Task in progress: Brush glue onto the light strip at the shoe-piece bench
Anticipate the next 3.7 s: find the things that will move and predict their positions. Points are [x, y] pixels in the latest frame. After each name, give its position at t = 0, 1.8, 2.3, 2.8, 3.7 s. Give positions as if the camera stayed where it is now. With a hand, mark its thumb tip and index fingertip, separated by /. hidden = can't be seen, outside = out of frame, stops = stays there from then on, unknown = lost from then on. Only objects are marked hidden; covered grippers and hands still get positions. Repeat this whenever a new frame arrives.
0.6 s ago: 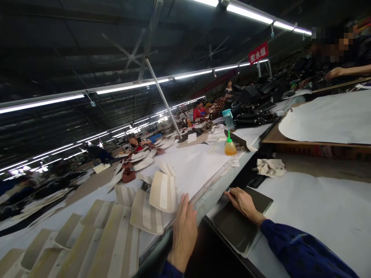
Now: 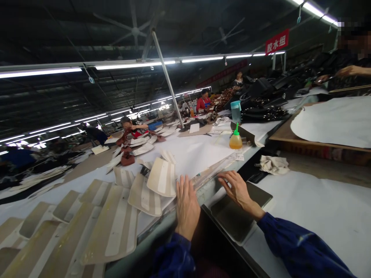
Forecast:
thin red-handled brush: hidden hidden [209, 185] [219, 170] [218, 169]
left hand: [191, 192]/[190, 180] [184, 195]/[187, 178] [184, 195]/[182, 179] [186, 191]/[178, 178] [181, 193]/[186, 178]

